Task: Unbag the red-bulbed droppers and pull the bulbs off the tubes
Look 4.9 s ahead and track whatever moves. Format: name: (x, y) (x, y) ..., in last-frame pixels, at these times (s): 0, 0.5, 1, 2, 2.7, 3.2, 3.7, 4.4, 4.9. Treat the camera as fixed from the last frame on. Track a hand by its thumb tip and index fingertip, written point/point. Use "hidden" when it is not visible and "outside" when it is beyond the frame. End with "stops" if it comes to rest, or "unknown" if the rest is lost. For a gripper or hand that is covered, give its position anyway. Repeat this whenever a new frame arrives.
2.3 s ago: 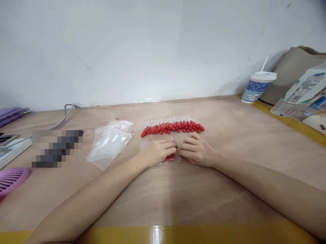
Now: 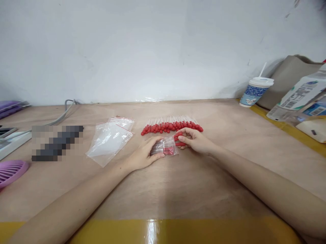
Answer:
bunch of red-bulbed droppers: (176, 140) (194, 128) (160, 123) (163, 121) hidden hidden hidden hidden hidden
bunch of red-bulbed droppers: (165, 151) (166, 151) (165, 152) (165, 152) (165, 152) (165, 152) (165, 152) (168, 154) (173, 152)
left hand: (164, 154)/(166, 139) (163, 154)/(164, 138) (150, 133)/(144, 118) (152, 132)/(152, 122) (158, 124)/(151, 126) (147, 122)/(146, 125) (152, 131)/(152, 127) (164, 161)/(168, 143) (163, 165)/(172, 147)
right hand: (178, 138)/(177, 136) (198, 123)/(197, 123) (161, 116)/(157, 117) (161, 119)/(158, 115) (183, 138)/(181, 137) (188, 143)/(185, 142) (187, 145)/(184, 145) (172, 162)/(173, 155) (176, 159)/(177, 153)

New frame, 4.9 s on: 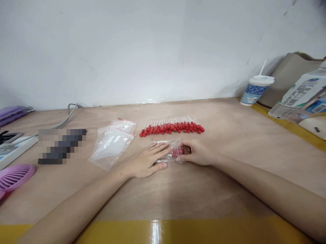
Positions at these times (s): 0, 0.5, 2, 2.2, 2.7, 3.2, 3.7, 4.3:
clear zip bag: (166, 151) (168, 151) (166, 152) (166, 152) (168, 155) (144, 148) (111, 140) (109, 140)
bunch of red-bulbed droppers: (175, 152) (186, 143) (167, 125) hidden hidden hidden hidden hidden
left hand: (166, 166)/(174, 148) (166, 170)/(175, 153) (152, 138)/(146, 125) (152, 138)/(149, 126) (165, 151)/(167, 143) (137, 139)/(133, 143) (129, 141)/(125, 132) (144, 132)/(144, 128)
right hand: (179, 159)/(179, 154) (190, 142)/(186, 137) (163, 130)/(162, 122) (179, 138)/(176, 132) (187, 165)/(178, 157) (189, 156)/(182, 153) (188, 155)/(182, 151) (188, 153)/(180, 143)

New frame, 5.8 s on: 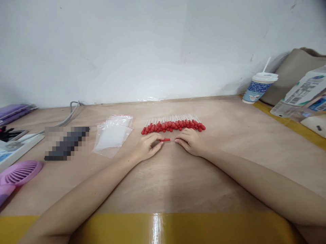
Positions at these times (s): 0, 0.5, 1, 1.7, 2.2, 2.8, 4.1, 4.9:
red rubber dropper bulb: (165, 140) (170, 141) (171, 142) (169, 143) (169, 144) hidden (136, 128) hidden
clear glass dropper tube: (174, 140) (173, 141) (174, 142) (174, 144) (174, 144) (174, 144) (180, 134) (177, 136)
left hand: (163, 142)/(166, 139) (172, 143)/(175, 138) (172, 144)/(175, 140) (170, 145)/(173, 144) (169, 146)/(173, 144) (172, 145)/(174, 142) (140, 128)/(138, 127) (157, 125)/(152, 126)
right hand: (175, 140)/(176, 141) (174, 144)/(173, 142) (176, 143)/(175, 144) (178, 145)/(177, 147) (179, 146)/(177, 146) (176, 145)/(174, 147) (183, 136)/(180, 136) (176, 147)/(178, 138)

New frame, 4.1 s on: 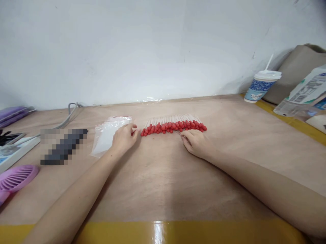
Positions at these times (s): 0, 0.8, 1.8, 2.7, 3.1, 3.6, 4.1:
red rubber dropper bulb: (135, 129) hidden (134, 139) stops
red rubber dropper bulb: hidden (149, 130) (166, 146) (172, 149) (171, 150) (169, 150) hidden
clear glass dropper tube: hidden hidden (177, 147) (176, 150) (177, 151) (175, 151) (181, 136)
left hand: (139, 130)/(137, 129) (157, 127)/(152, 128) (165, 148)/(166, 142) (172, 152)/(176, 148) (171, 152)/(174, 149) (170, 151)/(172, 150) (143, 130)/(145, 127)
right hand: (184, 138)/(181, 137) (177, 149)/(179, 140) (181, 148)/(178, 146) (178, 151)/(175, 152) (180, 152)/(177, 153) (181, 152)/(176, 150) (186, 139)/(182, 135)

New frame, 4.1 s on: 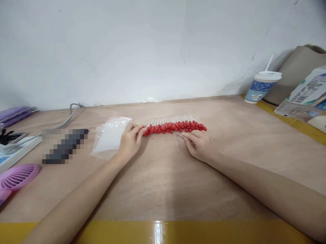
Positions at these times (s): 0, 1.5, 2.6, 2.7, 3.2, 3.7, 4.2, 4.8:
clear glass dropper tube: (180, 136) (176, 141) stops
red rubber dropper bulb: hidden (150, 131) (168, 148) (169, 149) (173, 150) (171, 152) (169, 154) (166, 154)
clear glass dropper tube: hidden hidden (177, 149) (176, 150) (177, 152) (176, 154) stops
left hand: (143, 130)/(145, 128) (150, 126)/(147, 129) (170, 152)/(172, 141) (173, 153)/(175, 142) (173, 153)/(175, 148) (172, 153)/(174, 150) (170, 156)/(172, 153) (164, 156)/(167, 152)
right hand: (186, 140)/(182, 136) (182, 141)/(181, 137) (180, 149)/(176, 147) (179, 151)/(175, 149) (178, 152)/(175, 153) (179, 154)/(178, 154) (180, 155)/(179, 155) (184, 154)/(181, 153)

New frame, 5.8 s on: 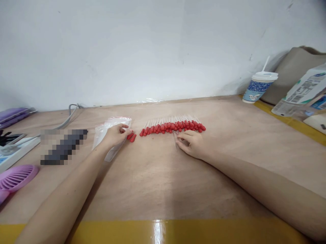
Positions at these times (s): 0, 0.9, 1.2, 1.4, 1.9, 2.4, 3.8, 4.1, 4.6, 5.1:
red rubber dropper bulb: hidden (145, 130) (146, 134) (168, 142) (170, 147) (173, 149) (158, 147) (144, 139) (125, 129) hidden
clear glass dropper tube: hidden hidden (156, 128) (177, 139) (178, 147) (177, 148) (185, 143) (185, 134) (185, 138) (181, 139)
left hand: (132, 130)/(129, 128) (146, 129)/(144, 131) (150, 134)/(150, 132) (164, 144)/(165, 142) (172, 153)/(174, 141) (175, 153)/(177, 144) (162, 150)/(165, 150) (145, 129)/(146, 126) (131, 131)/(129, 130) unknown
right hand: (179, 142)/(178, 140) (184, 138)/(183, 139) (186, 137)/(187, 123) (182, 148)/(179, 133) (180, 149)/(177, 145) (179, 151)/(174, 146) (189, 146)/(185, 146) (191, 138)/(187, 134) (189, 136)/(188, 138) (180, 143)/(182, 139)

